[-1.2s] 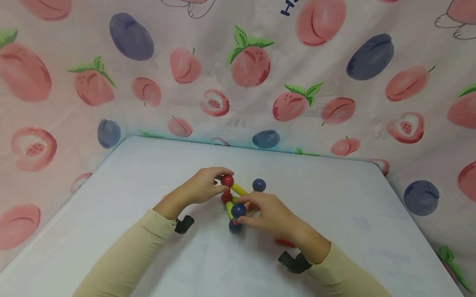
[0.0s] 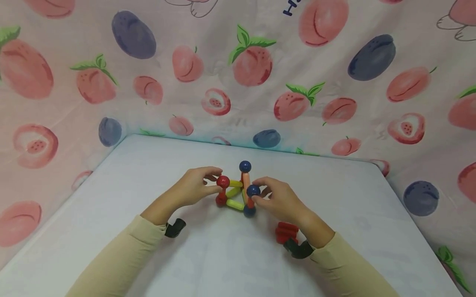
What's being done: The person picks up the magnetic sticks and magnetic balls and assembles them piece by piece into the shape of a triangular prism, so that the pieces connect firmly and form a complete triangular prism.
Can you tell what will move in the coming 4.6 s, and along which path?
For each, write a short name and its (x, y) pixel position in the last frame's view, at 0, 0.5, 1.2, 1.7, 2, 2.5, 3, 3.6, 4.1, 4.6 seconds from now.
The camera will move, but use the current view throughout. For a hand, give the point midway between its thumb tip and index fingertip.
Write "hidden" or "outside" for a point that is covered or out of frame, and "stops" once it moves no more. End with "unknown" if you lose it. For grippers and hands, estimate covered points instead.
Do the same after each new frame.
long peach magnetic stick: (180, 193) (180, 193) (184, 192) (186, 193) (190, 186) (206, 177) (225, 184) (237, 190) stops
left hand: (224, 181) (191, 185) (183, 194) (186, 192) (191, 185) (209, 180) (233, 185) (245, 190) (243, 192) (241, 195)

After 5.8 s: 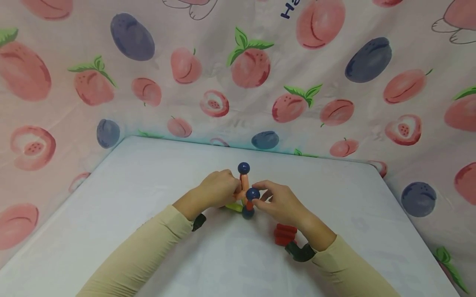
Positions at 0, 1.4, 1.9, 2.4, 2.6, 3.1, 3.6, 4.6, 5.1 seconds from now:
magnetic stick and ball frame: (242, 194) (236, 193) (236, 193) (236, 194) (236, 194) (236, 194) (235, 196) (234, 204) (234, 206)
long peach magnetic stick: (239, 196) (234, 199) (234, 199) (234, 199) (234, 199) (234, 199) (229, 202) (222, 203) (222, 202)
left hand: (238, 197) (227, 185) (227, 185) (227, 186) (227, 185) (227, 185) (225, 182) (229, 179) (230, 196)
right hand: (254, 194) (251, 196) (251, 197) (256, 178) (253, 170) (243, 166) (248, 174) (250, 193) (250, 193)

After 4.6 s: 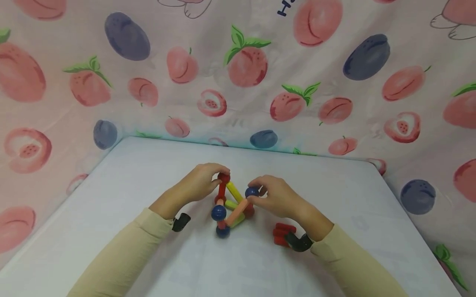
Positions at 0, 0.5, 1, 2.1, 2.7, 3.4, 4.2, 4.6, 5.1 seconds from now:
magnetic stick and ball frame: (232, 205) (233, 206) (234, 204) (233, 191) stops
long peach magnetic stick: (220, 203) (220, 202) (223, 198) (227, 187) (228, 187) (227, 186) (227, 186) (227, 186) hidden
short red magnetic stick: (286, 228) (286, 228) (286, 228) (286, 228) (286, 228) (285, 224) (270, 192) (239, 183) (234, 186)
left hand: (227, 179) (228, 196) (229, 193) (222, 190) stops
right hand: (249, 193) (249, 193) (250, 194) (253, 189) (279, 216) (285, 219) (272, 192) (243, 183) (237, 187)

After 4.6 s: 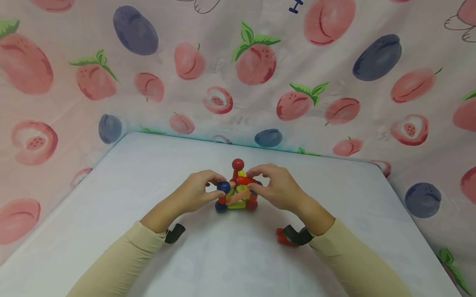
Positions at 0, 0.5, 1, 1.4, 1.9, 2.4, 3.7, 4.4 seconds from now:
short red magnetic stick: (246, 181) (241, 185) (240, 186) (240, 187) (238, 188) (236, 186) (231, 188) (227, 177)
left hand: (227, 188) (227, 188) (227, 188) (225, 187) (225, 188) (222, 182) (241, 194) (238, 195)
right hand: (248, 181) (242, 185) (241, 186) (239, 188) (241, 187) (248, 190) (257, 176) (253, 173)

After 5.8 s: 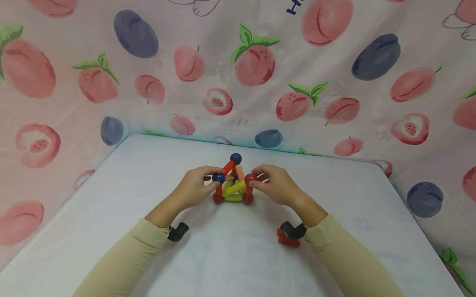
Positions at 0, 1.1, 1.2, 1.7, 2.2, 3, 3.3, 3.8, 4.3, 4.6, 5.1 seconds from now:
short red magnetic stick: (282, 233) (282, 233) (282, 233) (285, 228) (285, 219) (250, 175) (242, 174) (237, 175) (235, 178) stops
right hand: (252, 178) (282, 222) (282, 222) (283, 223) (284, 219) (251, 176) (241, 174) (237, 175) (238, 178) stops

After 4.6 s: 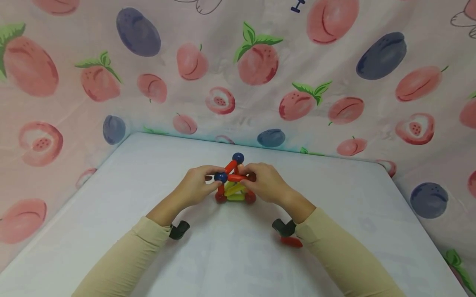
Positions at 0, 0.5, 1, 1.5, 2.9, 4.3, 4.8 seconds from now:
short red magnetic stick: (231, 167) (230, 167) (232, 168) (237, 169) (244, 170) (249, 173) (249, 172)
left hand: (225, 177) (225, 177) (225, 177) (221, 171) (237, 190) (229, 183) (229, 183)
right hand: (241, 178) (241, 179) (252, 182) (247, 191) (259, 173) (264, 184) (282, 221)

